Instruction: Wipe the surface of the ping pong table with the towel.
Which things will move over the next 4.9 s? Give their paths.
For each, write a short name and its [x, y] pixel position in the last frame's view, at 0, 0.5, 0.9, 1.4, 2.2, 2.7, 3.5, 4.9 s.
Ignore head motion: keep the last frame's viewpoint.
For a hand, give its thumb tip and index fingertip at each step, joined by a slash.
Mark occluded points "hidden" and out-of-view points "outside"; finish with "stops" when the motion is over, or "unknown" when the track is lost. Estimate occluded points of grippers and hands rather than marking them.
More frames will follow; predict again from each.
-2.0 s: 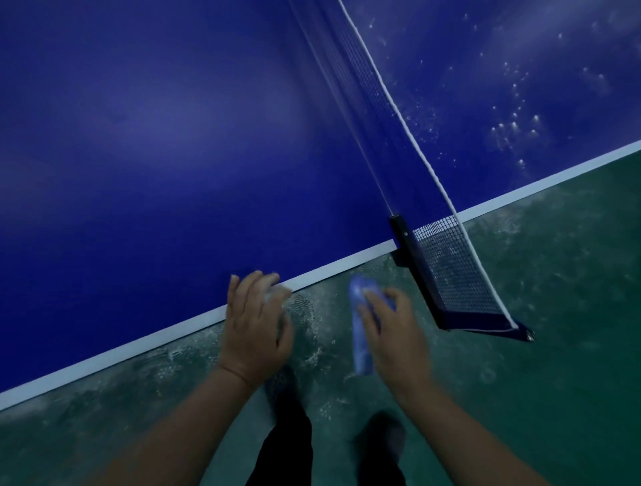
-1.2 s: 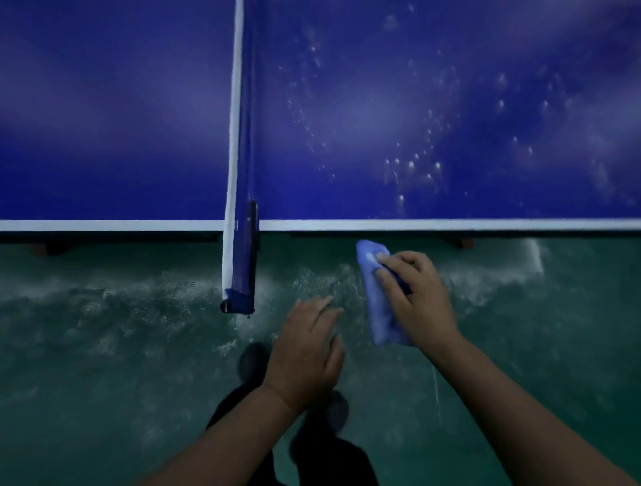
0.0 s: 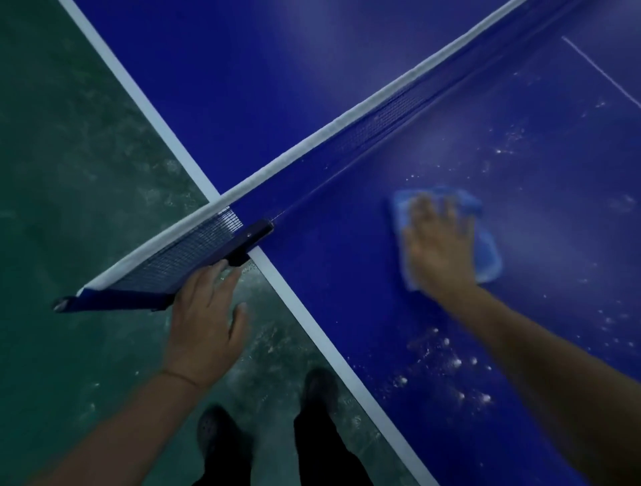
blue towel: [444, 240] [433, 237] [365, 243] [374, 213] [326, 261] [326, 263] [341, 253] [484, 155]
left hand: [238, 302]/[232, 272] [229, 307]/[220, 275] [228, 309]/[213, 273] [231, 306]/[213, 270] [220, 340]/[205, 301] [214, 341]/[195, 302] [241, 315]/[229, 273] [336, 263]/[331, 239]
right hand: [409, 230]/[415, 203] [397, 220]/[403, 196] [326, 244]/[325, 216] [335, 209]/[337, 182] [274, 258]/[284, 229] [287, 254]/[287, 233] [302, 251]/[300, 220] [454, 138]/[465, 113]

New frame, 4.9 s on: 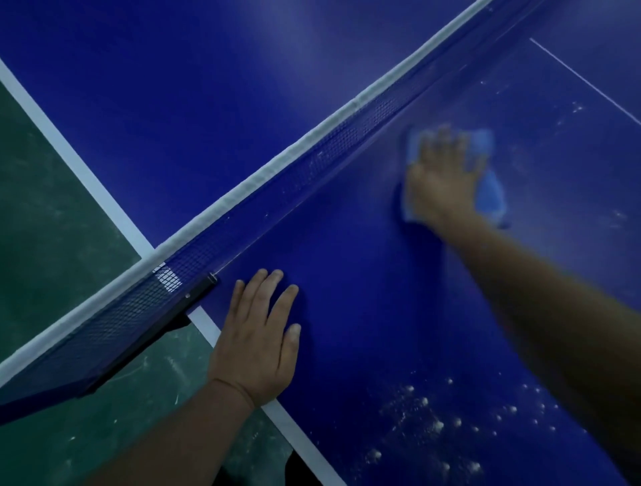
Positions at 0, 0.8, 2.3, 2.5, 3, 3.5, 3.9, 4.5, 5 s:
blue towel: [454, 178] [622, 193] [506, 91] [507, 92] [525, 84] [542, 95] [525, 91] [615, 134] outside
left hand: [292, 320]/[288, 287] [406, 207]/[397, 170] [395, 215]/[389, 191] [393, 217]/[390, 189] [407, 201]/[393, 186] [400, 208]/[393, 185] [395, 213]/[393, 185] [408, 201]/[391, 186] [401, 209]/[382, 190]
right hand: [419, 163]/[429, 133] [599, 171]/[623, 145] [471, 99]/[465, 64] [467, 95]/[469, 62] [498, 69]/[506, 50] [510, 103]/[516, 60] [496, 81]/[510, 47] [577, 123]/[599, 94] [611, 161]/[631, 129]

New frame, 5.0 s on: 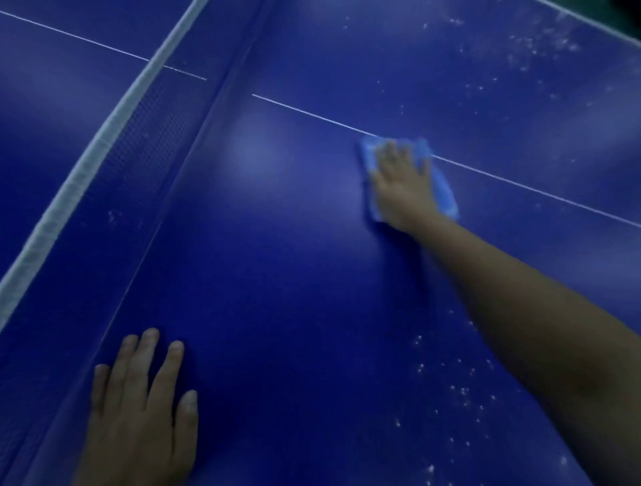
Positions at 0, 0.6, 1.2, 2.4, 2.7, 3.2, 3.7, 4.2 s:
blue towel: [406, 182] [492, 203] [472, 247] [376, 363] [333, 236] [315, 281] [425, 296] [447, 365]
left hand: [191, 385]/[170, 351] [190, 385]/[171, 345] [191, 385]/[171, 344] [188, 389]/[174, 340] [182, 393]/[161, 334] outside outside outside
right hand: [380, 186]/[379, 151] [468, 182]/[483, 163] [437, 244]/[443, 209] [341, 391]/[316, 353] [290, 249]/[279, 207] [252, 328]/[230, 286] [392, 291]/[386, 247] [408, 368]/[397, 317]

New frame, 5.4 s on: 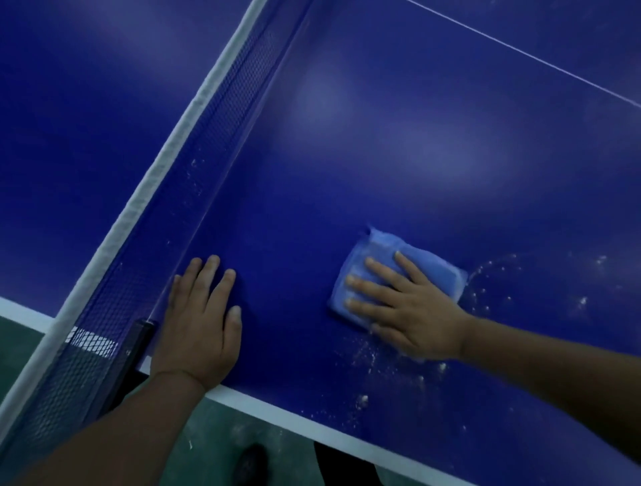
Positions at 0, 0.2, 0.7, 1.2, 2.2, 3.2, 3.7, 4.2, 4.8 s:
blue towel: [399, 292] [433, 246] [379, 324] [334, 398] [511, 479] [432, 464] [391, 407] outside [418, 414]
left hand: [234, 305]/[225, 274] [235, 304]/[227, 271] [236, 305]/[227, 266] [235, 300]/[227, 266] [235, 301]/[227, 267] [251, 368]/[249, 316] [250, 369]/[247, 327] [246, 365]/[248, 328] [337, 389]/[331, 345]
right hand: [371, 319]/[346, 292] [400, 250]/[390, 218] [342, 330]/[333, 291] [310, 434]/[279, 408] [497, 441]/[527, 421] [382, 450]/[399, 401] [349, 405]/[344, 360] [483, 446]/[511, 426] [378, 386]/[397, 345]

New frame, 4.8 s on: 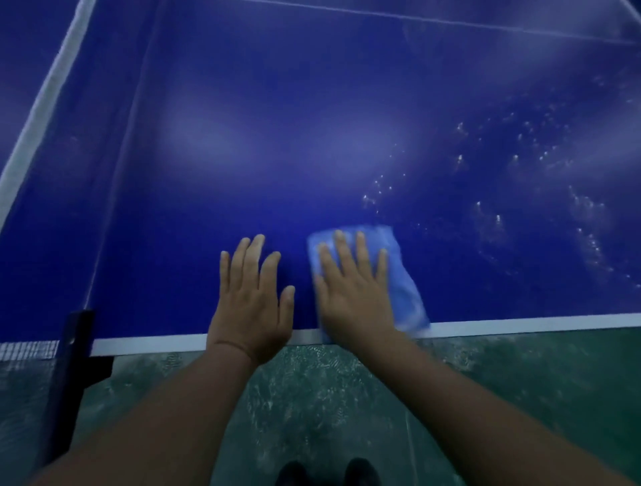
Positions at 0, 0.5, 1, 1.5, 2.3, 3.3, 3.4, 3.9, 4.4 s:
blue towel: [366, 284] [427, 225] [458, 262] [459, 281] [499, 278] [323, 281] [301, 292] [220, 289] [195, 289]
left hand: [287, 289]/[272, 264] [287, 287]/[276, 268] [288, 288]/[276, 267] [290, 288]/[276, 265] [291, 287]/[277, 265] [213, 337]/[199, 317] [204, 347]/[186, 328] [174, 390]/[150, 371] [143, 423]/[116, 401]
right hand: [321, 274]/[328, 241] [404, 203]/[415, 184] [436, 240]/[444, 215] [429, 266]/[432, 234] [473, 251]/[484, 229] [284, 289]/[275, 259] [267, 326]/[246, 301] [208, 327]/[178, 323] [174, 327]/[144, 321]

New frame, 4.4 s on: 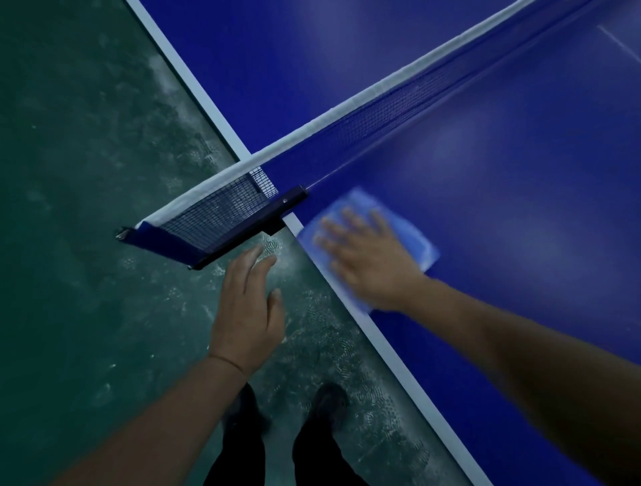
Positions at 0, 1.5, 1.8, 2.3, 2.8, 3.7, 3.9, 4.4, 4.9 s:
blue towel: [368, 248] outside [580, 379] [605, 467] [567, 482] outside outside outside outside
left hand: [272, 290]/[271, 261] [472, 357]/[474, 319] [473, 359]/[472, 318] [472, 359]/[471, 319] [485, 362]/[480, 316] stops
right hand: [334, 257]/[321, 231] outside [545, 378]/[531, 341] [555, 458]/[546, 414] [525, 441]/[535, 409] [567, 442]/[596, 431] [609, 440]/[639, 432] [532, 449]/[557, 430] [483, 478]/[504, 441]

